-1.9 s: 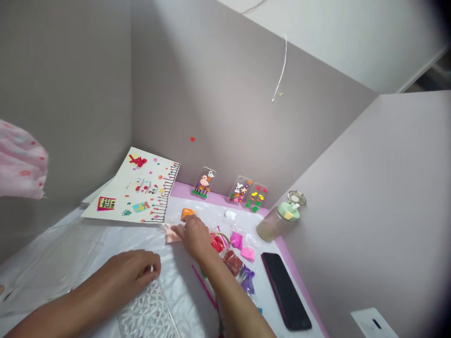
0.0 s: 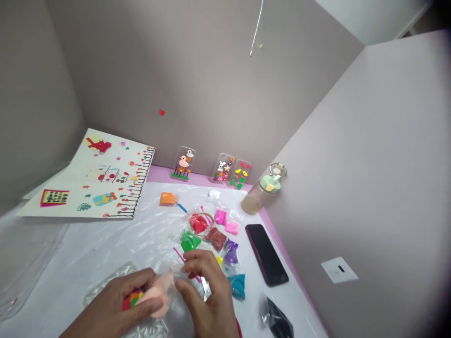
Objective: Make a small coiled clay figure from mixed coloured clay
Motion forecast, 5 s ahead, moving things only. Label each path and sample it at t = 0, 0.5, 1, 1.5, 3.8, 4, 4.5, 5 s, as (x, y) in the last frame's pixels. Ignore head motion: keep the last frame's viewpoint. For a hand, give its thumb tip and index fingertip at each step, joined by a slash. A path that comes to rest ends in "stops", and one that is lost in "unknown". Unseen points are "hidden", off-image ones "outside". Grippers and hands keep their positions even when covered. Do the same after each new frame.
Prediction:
bag of peach clay: (158, 300) (155, 305) (158, 307) (152, 319) (119, 243) stops
bag of yellow clay: (219, 261) (219, 261) (219, 261) (219, 261) (209, 270) (192, 282) (172, 306) (167, 309)
multicoloured clay pieces: (133, 300) (133, 305) (132, 301) (130, 296) (121, 272) (140, 287) (132, 295) (128, 297)
left hand: (159, 294)/(143, 306) (162, 303)/(147, 314) unknown
right hand: (179, 278)/(179, 278) (169, 292)/(163, 283) (174, 285)/(171, 287) (175, 288)/(176, 289) (207, 276)/(200, 248) (186, 288)/(187, 250) (171, 290)/(167, 293) (171, 289)/(169, 297)

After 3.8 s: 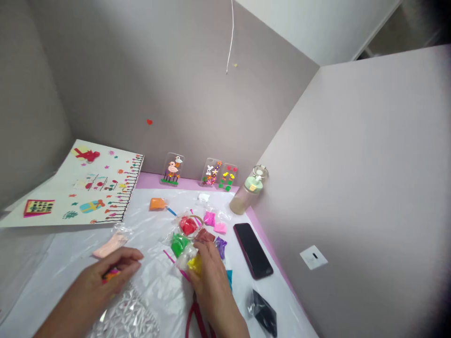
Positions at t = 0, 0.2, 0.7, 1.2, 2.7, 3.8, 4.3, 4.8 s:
bag of yellow clay: (195, 264) (179, 274) (160, 296) (155, 300) (137, 268) (144, 212) stops
bag of green clay: (179, 245) (179, 245) (179, 245) (179, 245) (177, 243) (168, 292) (155, 257) (148, 240)
bag of red clay: (187, 225) (187, 225) (187, 225) (187, 225) (187, 225) (187, 225) (185, 225) (177, 245)
multicoloured clay pieces: (111, 274) (130, 286) (122, 293) (118, 295) (115, 249) (133, 285) (131, 247) (136, 258)
left hand: (145, 265)/(143, 263) (158, 274)/(154, 279) (153, 282)/(146, 295) (147, 285)/(143, 295) (140, 241)/(136, 243) (163, 276)/(157, 290) (155, 241)/(153, 241) (161, 245)/(159, 240)
right hand: (195, 273)/(188, 247) (175, 284)/(175, 248) (160, 286)/(156, 287) (159, 283)/(158, 290) (181, 247)/(182, 233) (171, 272)/(168, 286) (189, 219)/(186, 211) (176, 239)/(177, 220)

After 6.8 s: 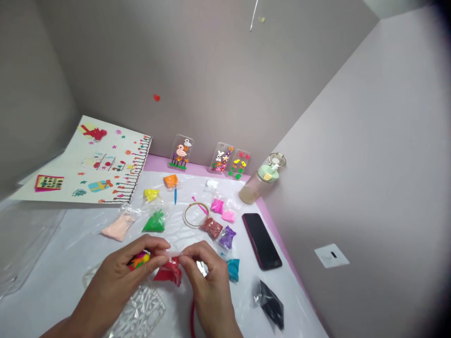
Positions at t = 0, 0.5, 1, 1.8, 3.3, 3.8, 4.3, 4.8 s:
bag of red clay: (169, 271) (169, 273) (167, 278) (167, 275) (170, 224) stops
bag of teal clay: (233, 269) (233, 269) (233, 269) (233, 269) (231, 274) (194, 276) (190, 229) (190, 229)
bag of brown clay: (211, 227) (211, 227) (211, 227) (211, 227) (211, 227) (209, 225) (207, 242) (188, 248)
multicoloured clay pieces: (140, 260) (139, 263) (140, 266) (139, 262) (163, 269) (165, 258) (176, 242) (147, 255)
left hand: (167, 255)/(165, 255) (168, 257)/(164, 261) (168, 259)/(165, 266) (168, 257)/(165, 263) (190, 262)/(185, 250) (184, 261)/(177, 270) (200, 237)/(196, 245) (176, 249)/(178, 248)
right hand: (180, 256)/(176, 265) (181, 258)/(176, 269) (179, 260)/(174, 273) (178, 260)/(174, 268) (222, 271)/(221, 259) (213, 233)/(213, 214) (204, 250)/(203, 228) (225, 195)/(226, 193)

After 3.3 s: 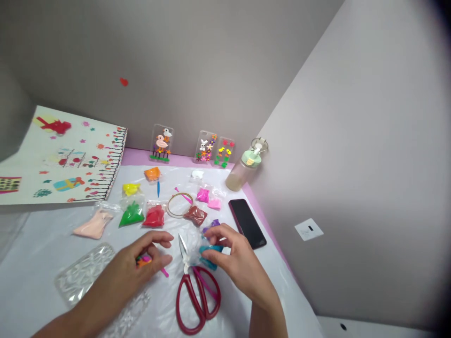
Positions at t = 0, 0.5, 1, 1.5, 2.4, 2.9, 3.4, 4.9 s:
bag of teal clay: (210, 255) (175, 262) (169, 218) stops
bag of brown clay: (195, 215) (192, 213) (188, 229) (168, 237) stops
bag of magenta clay: (203, 195) (203, 195) (203, 195) (203, 195) (183, 206) (165, 254) (164, 252) (155, 264)
multicoloured clay pieces: (144, 260) (146, 249) (155, 232) (123, 249) (128, 237) (137, 261) (119, 255) (120, 261)
left hand: (171, 250)/(168, 240) (165, 250)/(159, 260) (179, 225)/(177, 233) (154, 239)/(160, 238) (154, 228)/(153, 212) (167, 259)/(169, 259) (148, 247)/(150, 251) (152, 252)/(151, 259)
right hand: (204, 255)/(203, 243) (197, 221)/(197, 202) (185, 237)/(183, 216) (209, 183)/(210, 181) (191, 199)/(188, 195) (178, 234)/(184, 243) (170, 247)/(171, 253) (163, 249)/(158, 257)

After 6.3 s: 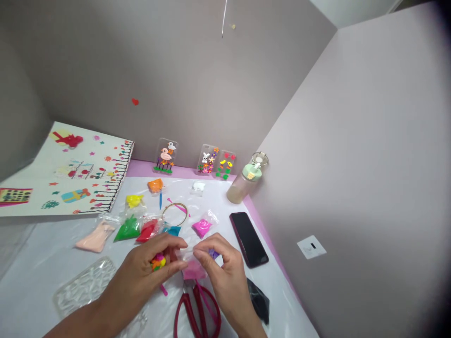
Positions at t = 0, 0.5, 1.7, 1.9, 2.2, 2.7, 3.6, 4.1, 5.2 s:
bag of light pink clay: (193, 268) (182, 276) (223, 223) stops
bag of orange clay: (155, 186) (155, 186) hidden hidden (178, 262) (174, 276) (166, 283) (163, 291) (142, 302)
multicoloured clay pieces: (158, 262) (150, 266) hidden hidden (146, 257) (138, 277) (134, 275) (134, 278) hidden
left hand: (186, 255)/(184, 259) (177, 258)/(177, 267) (165, 192)/(163, 188) (169, 190)/(168, 191) (173, 251)/(180, 247) (169, 264)/(169, 262) (162, 262)/(159, 267) (166, 267)/(162, 276) unknown
right hand: (196, 250)/(192, 258) (185, 258)/(179, 264) (227, 227)/(227, 219) (225, 229)/(220, 227) (192, 250)/(189, 243) (186, 254)/(184, 268) (169, 270)/(166, 274) (173, 269)/(166, 281) (175, 263)/(163, 274)

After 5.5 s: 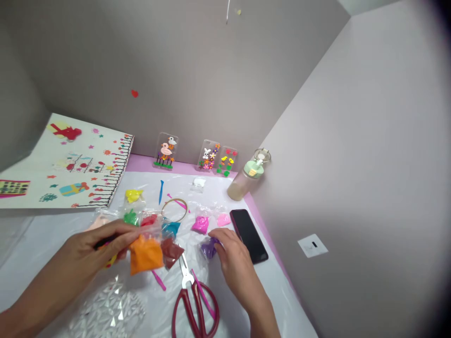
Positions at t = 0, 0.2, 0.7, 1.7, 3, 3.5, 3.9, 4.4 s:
bag of orange clay: (164, 242) (174, 219) (188, 227) stops
bag of purple clay: (209, 248) (209, 248) (188, 253) (174, 275) (160, 269) (162, 276) (168, 271) (169, 271)
multicoloured clay pieces: hidden (143, 228) (146, 264) (140, 271) (136, 269) (137, 272) (137, 271) (134, 268)
right hand: (220, 244)/(204, 236) (217, 253)/(201, 242) (186, 261)/(191, 233) (175, 262)/(169, 270) (179, 258)/(175, 270) (172, 263)/(168, 273) (180, 256)/(178, 270) (179, 258)/(181, 272)

